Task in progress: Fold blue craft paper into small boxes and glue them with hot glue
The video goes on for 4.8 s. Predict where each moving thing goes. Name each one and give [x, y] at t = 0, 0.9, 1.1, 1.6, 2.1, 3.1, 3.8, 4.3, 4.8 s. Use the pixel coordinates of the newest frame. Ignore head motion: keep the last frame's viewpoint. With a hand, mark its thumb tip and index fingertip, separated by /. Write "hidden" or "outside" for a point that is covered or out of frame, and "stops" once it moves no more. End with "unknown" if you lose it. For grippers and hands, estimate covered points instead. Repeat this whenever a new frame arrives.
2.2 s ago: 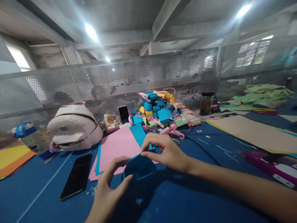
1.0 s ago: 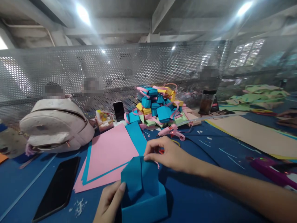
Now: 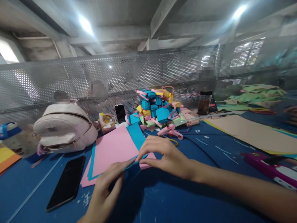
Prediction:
blue folded paper box: [132, 183] [134, 195] [134, 196] [134, 196] [133, 194] [135, 196] [135, 197] [134, 196] [133, 194]
left hand: [125, 174]/[133, 162] [129, 170]/[126, 188] [131, 171]/[129, 190] [130, 170]/[128, 191] [130, 169]/[128, 187] [133, 172]/[129, 194] [134, 172]/[133, 191] [132, 171]/[129, 192] [132, 170]/[127, 190]
right hand: [139, 163]/[138, 162] [140, 161]/[134, 154] [140, 165]/[132, 156] [140, 164]/[132, 155] [141, 159]/[134, 152] [141, 164]/[130, 156] [140, 166]/[128, 157] [143, 161]/[130, 154] [143, 157]/[132, 151]

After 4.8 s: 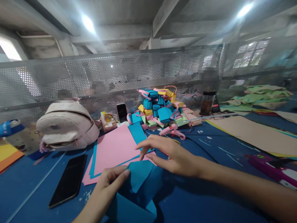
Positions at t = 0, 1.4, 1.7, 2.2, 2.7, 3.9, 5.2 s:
blue folded paper box: [137, 194] [138, 196] [138, 196] [137, 195] [137, 194] [136, 194] [135, 183]
left hand: [135, 169]/[131, 189] [135, 171]/[132, 192] [136, 171]/[135, 190] [135, 170]/[131, 190] [135, 169]/[127, 187] [133, 170]/[134, 187] [122, 174]/[137, 167]
right hand: [147, 156]/[136, 150] [146, 164]/[134, 155] [146, 164]/[133, 156] [148, 159]/[134, 153] [148, 156]/[136, 150] [147, 161]/[135, 149] [143, 165]/[139, 148]

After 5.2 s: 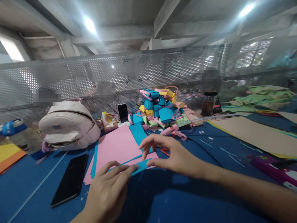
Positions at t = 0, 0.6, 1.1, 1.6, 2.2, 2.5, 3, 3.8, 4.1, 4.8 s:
blue folded paper box: [137, 183] [138, 185] [138, 187] [140, 190] [139, 187] [139, 182] [139, 184] [138, 181] [139, 182] [139, 178]
left hand: [124, 174]/[138, 166] [125, 177]/[141, 169] [126, 179]/[141, 170] [126, 180]/[142, 173] [125, 181]/[141, 172] [124, 177]/[138, 167] [125, 178]/[142, 170] [124, 175]/[136, 168] [125, 176]/[140, 169] [128, 171]/[135, 173]
right hand: [145, 165]/[140, 148] [146, 160]/[141, 157] [143, 169]/[141, 157] [145, 173]/[142, 165] [144, 166]/[145, 152] [145, 154]/[148, 144] [144, 166]/[142, 161] [144, 160]/[144, 153] [147, 152]/[146, 151] [145, 152]/[144, 146]

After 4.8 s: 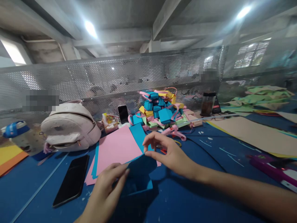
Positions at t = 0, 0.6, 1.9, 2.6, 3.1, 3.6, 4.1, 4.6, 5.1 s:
blue folded paper box: [138, 177] [141, 186] hidden [139, 188] [142, 193] [138, 200] [142, 205] [142, 159] [143, 165]
left hand: [128, 170]/[135, 172] [135, 166]/[132, 183] unknown
right hand: [145, 152]/[144, 146] [144, 152]/[144, 153] [85, 186]/[80, 192] [142, 170]/[158, 169] [145, 166]/[162, 169] [136, 162]/[145, 170] [139, 184]/[143, 176] [144, 163]/[142, 156] [155, 165]/[156, 156]

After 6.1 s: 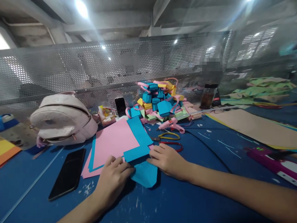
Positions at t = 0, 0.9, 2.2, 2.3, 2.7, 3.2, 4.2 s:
blue folded paper box: [142, 165] [139, 155] [140, 158] [139, 158] [139, 160] stops
left hand: [132, 168]/[135, 170] [130, 160]/[123, 143] [131, 168]/[132, 161] [131, 168]/[132, 163] [135, 168]/[133, 167] [138, 167]/[134, 170] [129, 166]/[129, 170]
right hand: [151, 159]/[148, 160] [151, 153]/[155, 149] [149, 164]/[146, 157] [148, 164]/[146, 159] [146, 164]/[146, 162] [138, 166]/[140, 167] [146, 159]/[147, 163]

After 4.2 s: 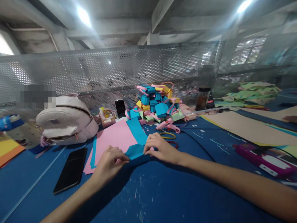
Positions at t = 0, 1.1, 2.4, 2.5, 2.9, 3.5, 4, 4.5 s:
blue folded paper box: [137, 154] [139, 169] [142, 162] [143, 171] [142, 180] [142, 179] [141, 176] [144, 179]
left hand: [129, 159]/[129, 163] [143, 193]/[131, 144] unknown
right hand: [144, 153]/[145, 156] [149, 158]/[141, 159] [143, 151]/[148, 152] [143, 158]/[149, 158] [144, 168]/[148, 164] [147, 161]/[141, 165] [155, 156]/[148, 163] [152, 165]/[151, 162]

